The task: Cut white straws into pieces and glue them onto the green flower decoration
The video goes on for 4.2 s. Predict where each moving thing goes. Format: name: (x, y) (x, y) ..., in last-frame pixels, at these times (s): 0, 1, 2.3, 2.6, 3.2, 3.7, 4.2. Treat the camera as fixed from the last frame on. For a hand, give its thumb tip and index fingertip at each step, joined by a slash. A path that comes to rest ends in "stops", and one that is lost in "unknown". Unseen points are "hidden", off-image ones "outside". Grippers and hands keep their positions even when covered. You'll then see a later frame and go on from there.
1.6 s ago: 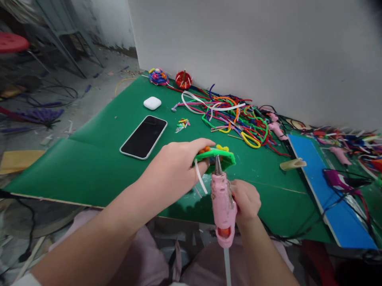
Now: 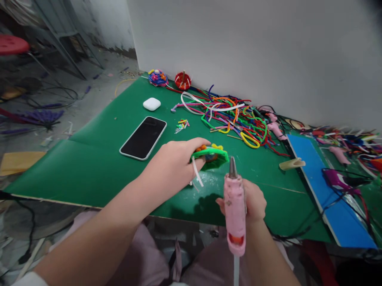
green flower decoration: (211, 156) (184, 134) (162, 114) (171, 121) (176, 126) (180, 129) (180, 130)
short white straw piece: hidden (182, 165) (182, 165) (182, 165) (182, 163) (185, 161) (208, 155)
left hand: (206, 156)/(212, 148) (177, 133)/(185, 125) (151, 113)/(162, 114) (160, 120)/(171, 116) (166, 125)/(177, 119) (172, 127)/(181, 121) (174, 128)/(181, 124)

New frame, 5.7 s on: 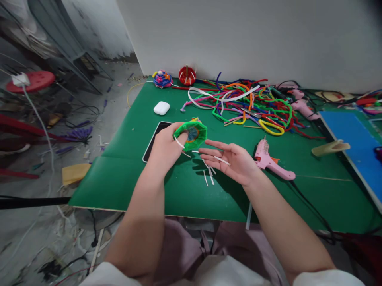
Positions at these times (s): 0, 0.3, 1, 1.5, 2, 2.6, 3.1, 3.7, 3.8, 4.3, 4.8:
green flower decoration: (192, 134) (192, 134) (191, 134) (192, 133) (192, 134) (192, 134) (205, 135) (212, 137) stops
short white straw piece: (221, 160) (215, 160) (211, 154) (204, 149) (211, 153) (215, 155) (220, 152) (217, 155) stops
left hand: (186, 132)/(192, 127) (187, 132)/(192, 128) (186, 133)/(191, 125) (187, 132)/(192, 126) (186, 132)/(191, 127) (187, 133)/(192, 126) (196, 142)/(202, 124) (200, 144)/(209, 125) (201, 143)/(209, 125) stops
right hand: (219, 148)/(206, 142) (215, 161)/(207, 142) (210, 153)/(210, 153) (212, 155)/(207, 149) (215, 150)/(211, 147) (213, 149)/(211, 147) (219, 148)/(229, 147) (217, 154)/(230, 156) stops

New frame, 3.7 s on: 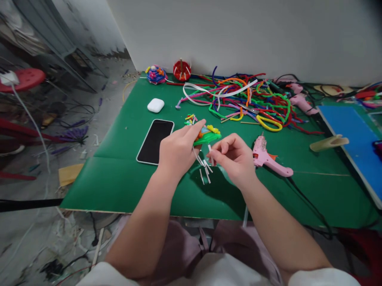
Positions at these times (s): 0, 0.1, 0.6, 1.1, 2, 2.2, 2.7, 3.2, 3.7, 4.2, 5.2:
left hand: (195, 142)/(203, 122) (196, 142)/(204, 122) (197, 141)/(205, 122) (198, 141)/(207, 123) (200, 141)/(208, 123) (200, 140)/(208, 123) (202, 139)/(207, 122) (200, 139)/(208, 123) (202, 139)/(208, 123) (202, 139)/(208, 123) (192, 136)/(200, 117)
right hand: (211, 153)/(225, 155) (212, 152)/(225, 154) (212, 152)/(226, 153) (212, 150)/(226, 152) (213, 150)/(226, 152) (212, 150)/(225, 152) (213, 149)/(226, 152) (214, 149)/(226, 152) (213, 149)/(225, 153) (213, 150)/(224, 152) (212, 146)/(207, 147)

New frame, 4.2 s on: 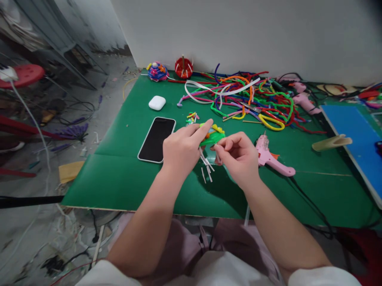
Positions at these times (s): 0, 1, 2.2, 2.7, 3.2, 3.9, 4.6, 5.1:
green flower decoration: (212, 136) (206, 131) (212, 143) (218, 138) (232, 128) (234, 122) (231, 125) (231, 125)
short white straw piece: (215, 151) (210, 145) (211, 163) (220, 158) (225, 150) (232, 141) (230, 142) hidden
left hand: (204, 137)/(211, 121) (194, 135)/(203, 115) (206, 145)/(217, 127) (202, 146)/(210, 115) (202, 138)/(195, 119) (237, 144)/(232, 141) (233, 143)/(231, 145) (233, 143)/(229, 142)
right hand: (216, 148)/(228, 151) (215, 145)/(210, 145) (224, 134)/(220, 142) (234, 130)/(237, 141) (248, 124)/(246, 131) (247, 121)/(248, 129) (243, 125)/(243, 130) (245, 123)/(244, 130)

